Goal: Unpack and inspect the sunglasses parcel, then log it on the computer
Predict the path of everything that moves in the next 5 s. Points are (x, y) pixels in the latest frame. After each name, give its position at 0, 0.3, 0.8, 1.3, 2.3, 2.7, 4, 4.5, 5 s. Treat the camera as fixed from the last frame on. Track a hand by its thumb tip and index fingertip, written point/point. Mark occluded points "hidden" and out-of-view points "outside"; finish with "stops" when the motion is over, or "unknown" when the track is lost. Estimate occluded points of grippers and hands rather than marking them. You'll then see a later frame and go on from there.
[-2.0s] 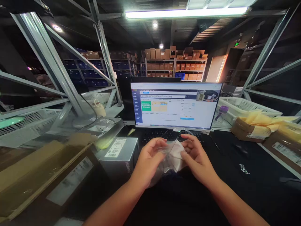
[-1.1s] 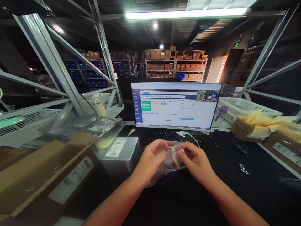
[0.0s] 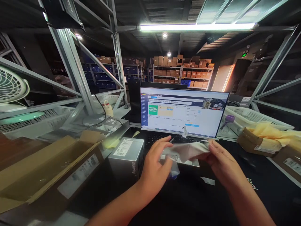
light grey cleaning cloth: (187, 151) (182, 166) (195, 166) (185, 163) (181, 172) (187, 175) (200, 169) hidden hidden
clear-framed glasses: (176, 157) (178, 156) (191, 157) (184, 155) (178, 157) (186, 165) (191, 163) (188, 162) (186, 160)
left hand: (168, 156)/(174, 146) (172, 158)/(174, 140) (179, 169)/(192, 151) (174, 167)/(181, 144) (172, 163)/(178, 141) (173, 170)/(187, 146) (174, 170)/(187, 147) (175, 167)/(186, 146) (174, 167)/(186, 145)
right hand: (209, 145)/(207, 154) (191, 176)/(189, 180) (193, 161)/(207, 167) (183, 169)/(196, 176) (187, 170)/(176, 157) (183, 168)/(183, 162) (198, 164)/(201, 160) unknown

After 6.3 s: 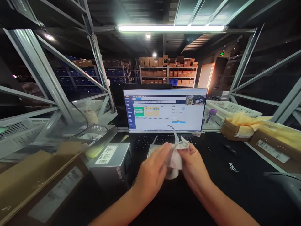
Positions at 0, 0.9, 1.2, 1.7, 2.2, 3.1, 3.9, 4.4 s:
light grey cleaning cloth: hidden (192, 152) (189, 152) (179, 170) (177, 181) (171, 178) (182, 185) (182, 160)
clear-framed glasses: (171, 151) (169, 154) (169, 163) (166, 162) (165, 167) (168, 164) (169, 165) (167, 159)
crumpled translucent plastic bag: hidden (157, 168) (158, 168) (159, 169) (161, 174) hidden hidden (156, 171)
left hand: (160, 163)/(172, 145) (152, 153)/(158, 143) (157, 158)/(164, 149) (159, 161)/(164, 155) (159, 164)/(166, 159) (164, 164)/(171, 163) (160, 163)/(169, 160) (153, 157)/(152, 139)

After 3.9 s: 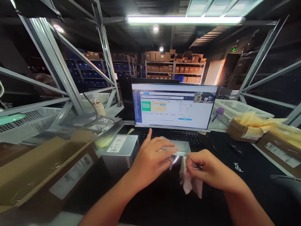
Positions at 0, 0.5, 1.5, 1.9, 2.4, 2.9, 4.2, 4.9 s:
light grey cleaning cloth: (190, 178) (191, 154) (181, 160) (192, 159) (180, 138) (188, 136) (178, 152) (191, 166)
clear-framed glasses: (177, 158) (175, 153) (174, 149) (175, 152) (171, 148) (169, 147) (172, 145) (180, 145)
crumpled translucent plastic bag: hidden (164, 163) hidden hidden hidden hidden (167, 157) (168, 157)
left hand: (168, 156)/(177, 153) (161, 149)/(161, 133) (180, 169)/(173, 138) (183, 172)/(178, 147) (180, 166)/(174, 144) (175, 164)/(170, 142) (169, 154)/(169, 144) (160, 154)/(174, 147)
right hand: (185, 171)/(192, 174) (192, 155)/(198, 159) (180, 152)/(185, 153) (197, 139)/(204, 139) (187, 154)/(174, 148) (194, 144)/(188, 140) (175, 161)/(184, 153) (193, 144)/(199, 148)

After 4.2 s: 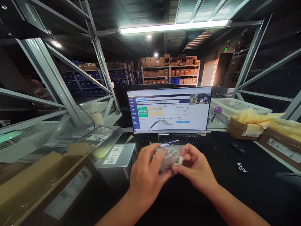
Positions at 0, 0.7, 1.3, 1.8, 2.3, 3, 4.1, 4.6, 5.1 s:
light grey cleaning cloth: (175, 159) (189, 174) (179, 162) (186, 159) (190, 159) (185, 175) (194, 145) (180, 139) (165, 146)
clear-framed glasses: (169, 153) (177, 152) (174, 157) (184, 156) (183, 154) (181, 156) (181, 158) (179, 156) (176, 155)
left hand: (167, 161)/(166, 151) (158, 163)/(171, 153) (172, 166)/(175, 159) (179, 170)/(182, 163) (175, 166)/(177, 158) (173, 165)/(176, 157) (175, 168)/(179, 164) (173, 168)/(178, 162) (174, 166)/(176, 168)
right hand: (172, 170)/(182, 160) (189, 150)/(197, 153) (175, 159)/(185, 158) (186, 157)/(193, 155) (189, 151)/(193, 152) (185, 174)/(195, 170) (200, 151)/(192, 147) (188, 157)/(178, 145) (182, 168)/(169, 155)

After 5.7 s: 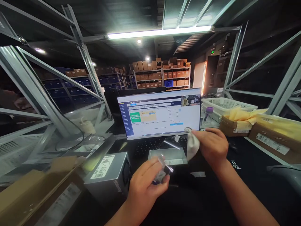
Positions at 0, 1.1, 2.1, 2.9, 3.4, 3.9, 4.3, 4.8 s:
light grey cleaning cloth: (192, 144) (172, 180) (183, 151) (187, 175) (205, 142) (210, 151) stops
clear-framed glasses: (174, 162) (164, 157) (172, 161) (176, 168) (177, 165) (178, 160) (171, 156) (157, 164)
crumpled translucent plastic bag: (160, 173) (159, 169) hidden hidden hidden hidden (160, 167) (152, 182)
left hand: (163, 172)/(167, 166) (158, 171)/(160, 163) (163, 167)/(167, 162) (170, 177)/(174, 176) (166, 174)/(171, 168) (164, 170)/(170, 166) (164, 167)/(165, 161) (155, 159)/(149, 148)
right hand: (194, 141)/(186, 138) (178, 181)/(181, 171) (184, 138)/(190, 145) (181, 173)/(186, 171) (205, 136)/(205, 135) (196, 141)/(194, 139) (181, 152)/(175, 143) (166, 170)/(160, 166)

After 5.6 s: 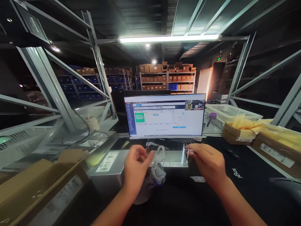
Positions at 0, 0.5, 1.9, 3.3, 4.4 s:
clear-framed glasses: (173, 159) (173, 166) (181, 176) (263, 162) (216, 164)
crumpled translucent plastic bag: (155, 175) (152, 178) (159, 176) (165, 165) hidden
small translucent plastic sleeve: (198, 179) (198, 179) (198, 179) (203, 179) (184, 190)
left hand: (152, 151)/(146, 151) (150, 159)/(155, 157) (164, 159)/(164, 158) (202, 169)/(195, 168) (188, 172)/(183, 173)
right hand: (192, 149)/(185, 150) (184, 145)/(180, 144) (201, 175)/(198, 179) (258, 174)/(251, 175) (224, 180)/(221, 179)

